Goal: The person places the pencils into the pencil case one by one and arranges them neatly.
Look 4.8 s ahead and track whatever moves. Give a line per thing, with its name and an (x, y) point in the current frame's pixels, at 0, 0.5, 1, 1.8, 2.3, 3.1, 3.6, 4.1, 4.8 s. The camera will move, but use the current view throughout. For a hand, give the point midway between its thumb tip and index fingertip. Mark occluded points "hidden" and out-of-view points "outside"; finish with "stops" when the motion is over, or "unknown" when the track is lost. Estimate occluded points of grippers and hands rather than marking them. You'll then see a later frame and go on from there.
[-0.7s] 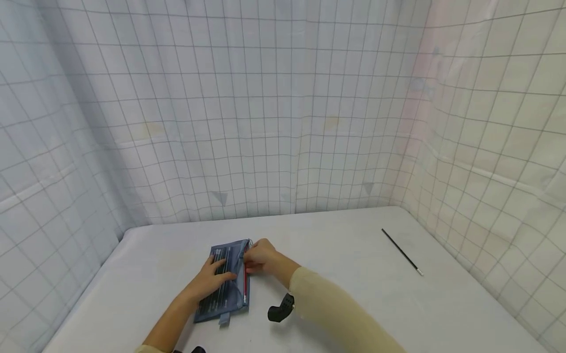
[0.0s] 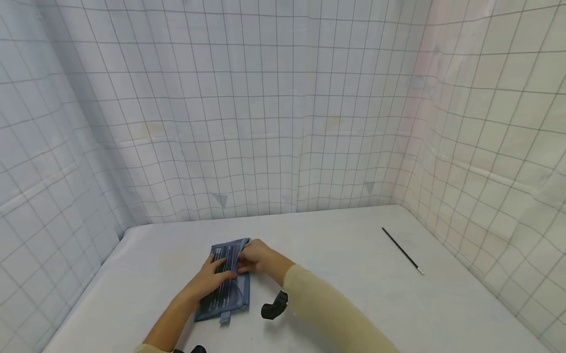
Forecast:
right hand: (229, 256) (233, 254) (239, 251) (264, 241) (279, 237) (298, 233) (314, 229) (330, 227) (360, 220)

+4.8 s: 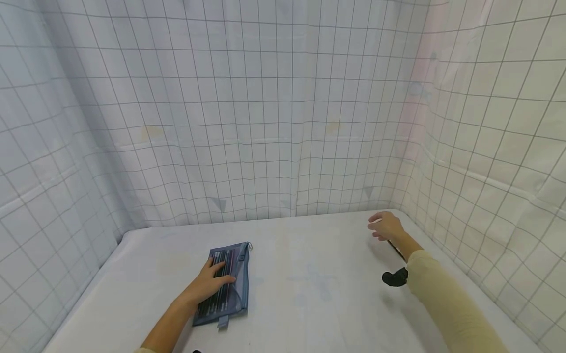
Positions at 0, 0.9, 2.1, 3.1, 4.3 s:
black pencil: (400, 254) (400, 254) (396, 248) (355, 248) (302, 259)
right hand: (359, 224) (381, 235) (377, 237) (344, 232) (290, 241)

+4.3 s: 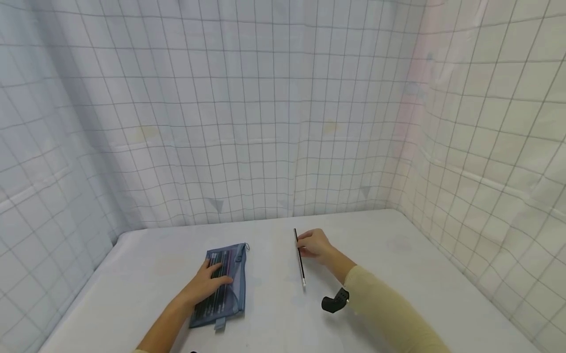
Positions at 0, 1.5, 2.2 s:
black pencil: (300, 260) (245, 278) hidden
right hand: (287, 242) (234, 262) (228, 257)

